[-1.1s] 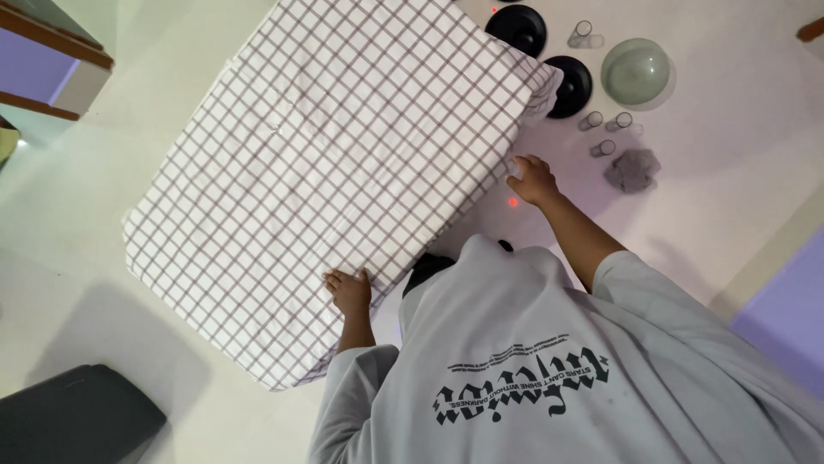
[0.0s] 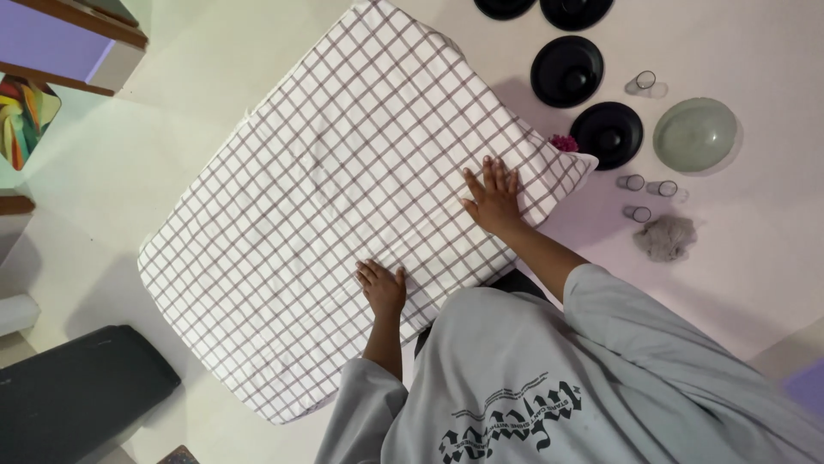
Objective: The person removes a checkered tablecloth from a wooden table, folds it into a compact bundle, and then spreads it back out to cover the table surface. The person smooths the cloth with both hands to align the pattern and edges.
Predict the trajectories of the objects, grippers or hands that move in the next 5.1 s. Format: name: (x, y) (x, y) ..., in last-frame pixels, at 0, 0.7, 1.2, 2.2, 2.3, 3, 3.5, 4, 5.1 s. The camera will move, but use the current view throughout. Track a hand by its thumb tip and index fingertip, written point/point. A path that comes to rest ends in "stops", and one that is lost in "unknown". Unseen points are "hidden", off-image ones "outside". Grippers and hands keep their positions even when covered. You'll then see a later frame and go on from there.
white checkered tablecloth: (354, 209) (366, 202) (371, 181) (319, 213) (304, 216) (280, 243) (290, 259) (290, 265) (253, 258)
left hand: (402, 267)/(366, 260) (389, 281)/(354, 271) (389, 280)/(354, 269) (390, 274)/(357, 268) (389, 269)/(354, 262) (384, 264)/(351, 256) (389, 259)/(358, 251) (345, 285)/(318, 287) (337, 252)/(312, 256)
right hand: (462, 200)/(466, 169) (454, 223)/(454, 191) (461, 224)/(453, 194) (495, 174)/(498, 144) (499, 177)/(502, 147) (494, 171)/(500, 141) (498, 166)/(504, 135) (432, 162)/(432, 130) (375, 198)/(377, 170)

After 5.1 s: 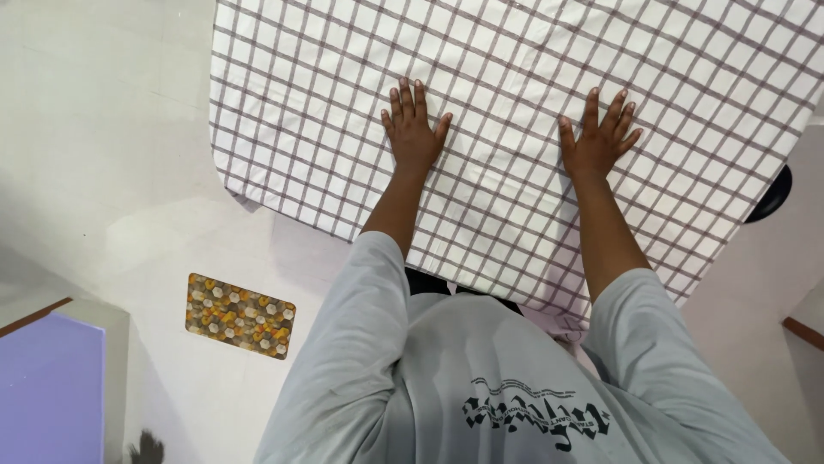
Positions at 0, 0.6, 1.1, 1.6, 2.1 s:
white checkered tablecloth: (502, 71) (525, 138) (531, 362) stops
left hand: (449, 114)/(417, 82) (427, 198)/(398, 171) (458, 290)/(451, 252) (484, 308)/(491, 273) (492, 347)/(517, 319)
right hand: (561, 117)/(594, 90) (558, 177)/(583, 146) (537, 313)/(561, 285) (577, 378)/(612, 372) (536, 412)/(567, 411)

